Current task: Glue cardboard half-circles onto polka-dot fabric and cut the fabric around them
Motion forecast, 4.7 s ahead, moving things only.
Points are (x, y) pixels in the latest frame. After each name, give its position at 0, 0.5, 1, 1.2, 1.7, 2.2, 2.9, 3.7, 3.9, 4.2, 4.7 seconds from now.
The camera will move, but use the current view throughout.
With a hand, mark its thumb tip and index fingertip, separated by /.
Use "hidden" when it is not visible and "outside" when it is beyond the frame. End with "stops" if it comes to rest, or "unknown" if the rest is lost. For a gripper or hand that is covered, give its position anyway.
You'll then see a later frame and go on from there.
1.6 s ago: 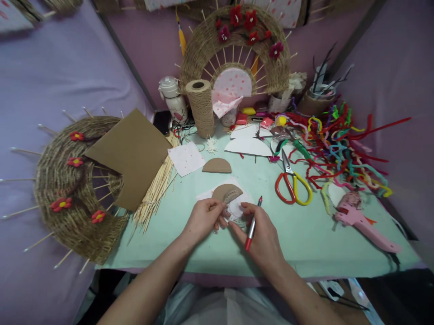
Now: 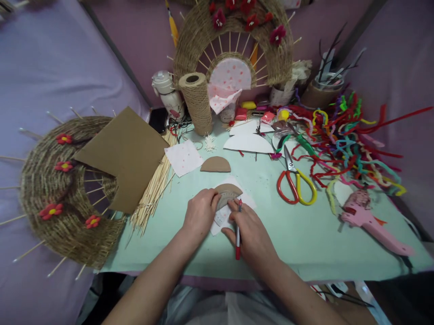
clear plastic protractor: (227, 208) (228, 202) (228, 204) (228, 204) (229, 205) (231, 204) (224, 201) (237, 212) (235, 210) stops
red and silver pen: (239, 229) (239, 229) (250, 221) (251, 220) (251, 221) (251, 221) (265, 221) (266, 219) (263, 217) (260, 218) (258, 216)
left hand: (217, 195)/(220, 199) (222, 202)/(224, 196) (223, 215)/(227, 205) (222, 214)/(227, 206) (225, 215)/(228, 204) (228, 215)/(231, 204) (218, 201)/(219, 203) (223, 223)/(224, 208) (223, 215)/(230, 204) (223, 214)/(230, 202) (226, 213)/(229, 200)
right hand: (226, 226)/(229, 225) (228, 223)/(230, 225) (238, 214)/(238, 212) (239, 214)/(238, 213) (240, 213)/(239, 211) (242, 213)/(240, 213) (243, 214)/(252, 214) (246, 212)/(257, 215) (245, 210)/(254, 213) (244, 211)/(251, 215) (245, 210)/(247, 211)

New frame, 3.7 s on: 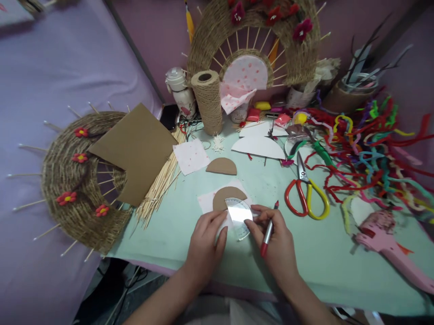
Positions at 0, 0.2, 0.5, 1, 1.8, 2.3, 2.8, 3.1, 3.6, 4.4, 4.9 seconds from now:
red and silver pen: (269, 229) (266, 226) (263, 227) (261, 224) (257, 228) (257, 230) stops
left hand: (223, 227)/(226, 212) (224, 219)/(233, 208) (225, 217)/(233, 206) (228, 217)/(232, 204) stops
right hand: (249, 219)/(260, 224) (248, 217)/(256, 221) (246, 218)/(253, 222) (248, 216)/(250, 218) (247, 217)/(246, 212) stops

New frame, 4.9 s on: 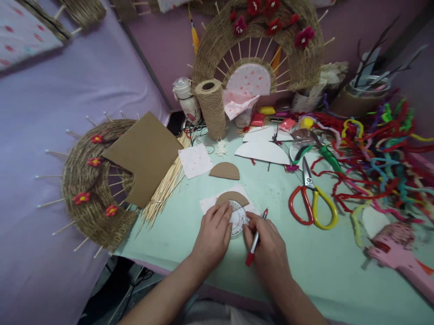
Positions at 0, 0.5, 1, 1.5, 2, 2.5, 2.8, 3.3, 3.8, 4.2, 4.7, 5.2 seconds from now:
left hand: (228, 222)/(232, 208) (228, 222)/(233, 208) (230, 222)/(234, 208) (229, 222)/(234, 208) (229, 222)/(233, 208) (231, 222)/(234, 208) (235, 222)/(235, 207) (236, 222)/(236, 207) (238, 222)/(236, 207) stops

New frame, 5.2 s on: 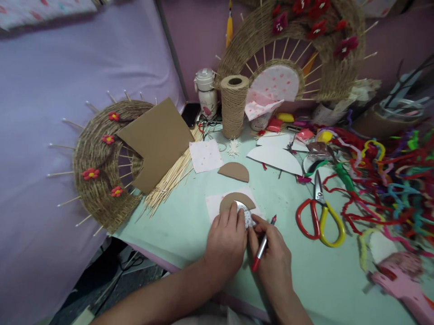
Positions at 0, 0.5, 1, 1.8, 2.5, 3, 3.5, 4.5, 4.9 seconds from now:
left hand: (243, 226)/(242, 210) (242, 227)/(242, 211) (246, 227)/(247, 214) (245, 226)/(248, 215) (247, 223)/(246, 209) (236, 220)/(242, 206) unknown

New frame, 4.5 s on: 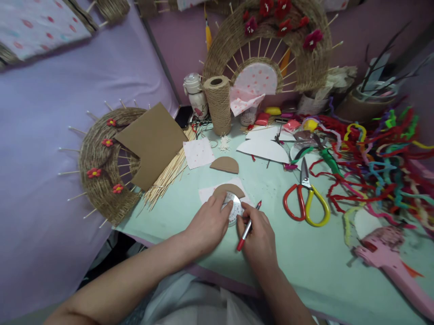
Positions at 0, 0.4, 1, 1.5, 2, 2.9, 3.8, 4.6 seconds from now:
red and silver pen: (249, 226) (249, 226) (247, 224) (238, 227) (239, 226) (239, 226) (245, 225) (244, 224)
left hand: (229, 216)/(233, 206) (229, 216)/(232, 205) (227, 218)/(231, 205) (221, 203)/(231, 189) (220, 203)/(229, 195) (222, 220)/(231, 200) (223, 218)/(231, 202) (228, 217)/(233, 199)
right hand: (242, 216)/(240, 205) (242, 216)/(240, 205) (240, 216)/(236, 212) (233, 218)/(229, 218) (233, 218)/(228, 216) (232, 217)/(231, 221) (238, 215)/(236, 220) (239, 214)/(233, 204)

